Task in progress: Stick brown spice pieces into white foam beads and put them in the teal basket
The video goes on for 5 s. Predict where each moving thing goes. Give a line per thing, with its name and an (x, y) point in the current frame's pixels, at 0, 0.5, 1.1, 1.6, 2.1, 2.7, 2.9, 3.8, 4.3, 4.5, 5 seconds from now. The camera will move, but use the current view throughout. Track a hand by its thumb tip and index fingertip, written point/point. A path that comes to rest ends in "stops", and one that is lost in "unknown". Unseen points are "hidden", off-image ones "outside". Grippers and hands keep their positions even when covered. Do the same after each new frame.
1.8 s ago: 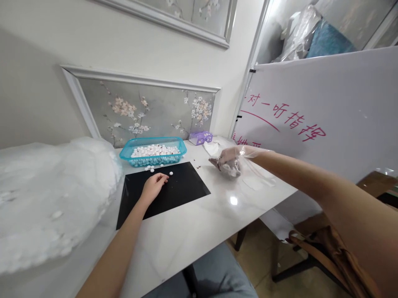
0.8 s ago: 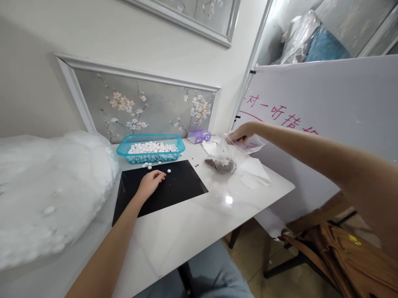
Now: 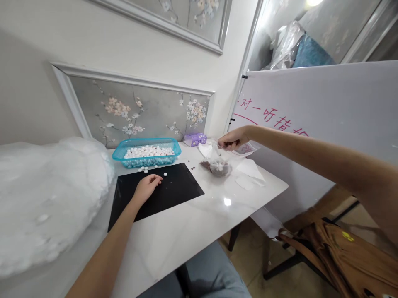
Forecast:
handful of brown spice pieces: (229, 144) (231, 147) (208, 154) (180, 178) stops
left hand: (162, 178)/(163, 181) (161, 178)/(162, 181) (161, 179)/(162, 182) (161, 180)/(162, 183) (161, 179)/(163, 183) (161, 179)/(163, 182) (158, 177)/(160, 178) (153, 182)/(155, 179) (154, 182)/(156, 181) (154, 182)/(156, 181) (150, 179)/(153, 178)
right hand: (219, 149)/(226, 147) (221, 151)/(227, 147) (200, 158)/(203, 156) (170, 183)/(172, 184) (171, 177)/(172, 177) (176, 174)/(176, 173) (176, 176)/(177, 174) (194, 173)/(194, 169) (196, 170)/(196, 167) (193, 167)/(193, 163) (180, 160)/(180, 157)

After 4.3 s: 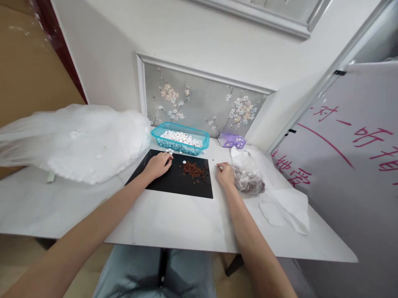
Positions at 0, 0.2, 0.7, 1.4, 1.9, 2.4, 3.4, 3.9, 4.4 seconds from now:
white foam bead: hidden hidden hidden (185, 159) (182, 163) (187, 165) (190, 169) (190, 169) (186, 164)
left hand: (171, 162)/(174, 161) (171, 162)/(174, 162) (168, 158)/(171, 158) (183, 160)/(187, 161) (183, 162)/(183, 161) (188, 166)/(188, 165) (191, 171)/(192, 169) (190, 171)/(191, 169) (186, 164)/(187, 164)
right hand: (215, 167)/(217, 164) (214, 164)/(216, 160) (203, 152)/(205, 149) (188, 160)/(189, 154) (199, 183)/(199, 182) (197, 170)/(197, 172) (192, 171)/(194, 173) (194, 169)/(195, 171) (186, 183)/(185, 181)

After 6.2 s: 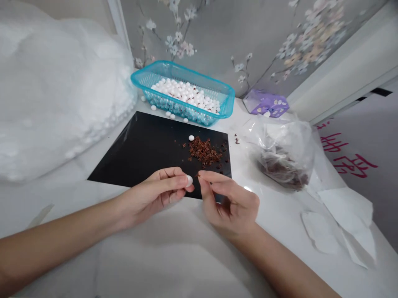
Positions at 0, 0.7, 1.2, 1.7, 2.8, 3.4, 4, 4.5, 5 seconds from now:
white foam bead: (189, 180) (191, 181) (191, 181) (191, 179) (191, 179) (171, 152) (176, 149) stops
white foam bead: (143, 99) (143, 99) (143, 99) (143, 99) (143, 99) hidden hidden hidden (190, 144)
left hand: (189, 179)/(184, 184) (192, 180)/(190, 184) (192, 180)/(189, 185) (191, 178)/(188, 182) (189, 179)/(187, 183) (176, 154)/(174, 153) (132, 100)/(131, 103) (136, 102)/(134, 101) (191, 141)/(194, 154)
right hand: (204, 186)/(204, 195) (203, 185)/(202, 199) (202, 190)/(200, 189) (194, 191)/(197, 194) (194, 190)/(202, 189) (202, 178)/(209, 167) (211, 171)/(211, 165) (215, 164)/(212, 163) (207, 172)/(203, 177)

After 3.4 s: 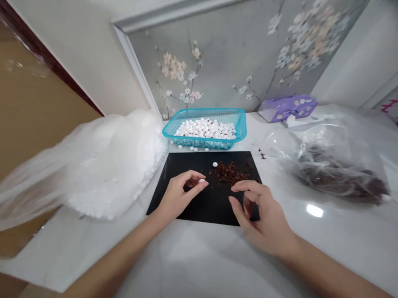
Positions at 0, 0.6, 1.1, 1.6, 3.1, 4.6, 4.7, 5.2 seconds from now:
white foam bead: hidden hidden hidden (217, 171) (228, 182) (207, 167) stops
left hand: (206, 182)/(205, 181) (168, 146)/(167, 147) (171, 145)/(168, 145) (215, 169)/(222, 179) (226, 186)/(236, 186) (206, 171)/(206, 167) stops
right hand: (234, 201)/(236, 190) (240, 193)/(238, 188) (244, 185)/(241, 185) (239, 194)/(237, 200) (232, 187)/(237, 192) (241, 183)/(241, 182) (241, 184)/(240, 182) (241, 185)/(239, 187)

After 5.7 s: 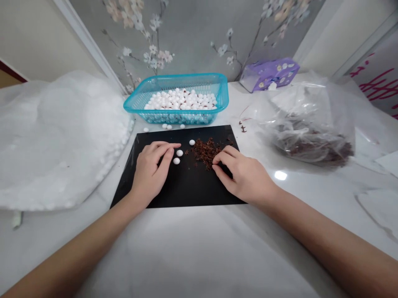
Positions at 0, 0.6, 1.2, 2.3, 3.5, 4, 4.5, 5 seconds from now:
white foam bead: (146, 130) (146, 130) (146, 130) (146, 130) (194, 158) (199, 163) (205, 170) (204, 170)
left hand: (172, 150)/(180, 147) (174, 151)/(184, 151) (171, 149)/(181, 152) (164, 146)/(166, 138) (196, 162)/(193, 156) (203, 168)/(198, 162) (206, 174)/(204, 170) (206, 174)/(204, 172)

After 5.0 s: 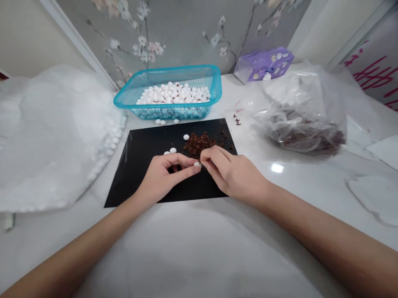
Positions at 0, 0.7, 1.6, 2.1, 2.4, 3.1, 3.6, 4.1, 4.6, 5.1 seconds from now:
white foam bead: (197, 165) (195, 162) (191, 157) (195, 164) (196, 165) (195, 163) (194, 162) (193, 164) (191, 170) (193, 167)
small brown spice piece: hidden hidden (203, 162) (201, 159) (199, 161) (198, 164) (197, 162) (196, 164) (194, 168) (196, 165)
left hand: (199, 169)/(197, 167) (196, 166)/(195, 163) (195, 163)/(192, 157) (197, 168)/(196, 164) (197, 170)/(196, 166) (196, 167)/(197, 164) (195, 167)/(194, 162) (195, 168)/(194, 167) (193, 172)/(192, 172) (191, 171)/(192, 165)
right hand: (208, 163)/(204, 165) (206, 170)/(202, 157) (208, 164)/(207, 166) (210, 163)/(203, 165) (209, 165)/(204, 168) (206, 169)/(203, 167) (199, 172)/(202, 169) (200, 173)/(201, 173) (196, 177)/(198, 178) (198, 173)/(199, 169)

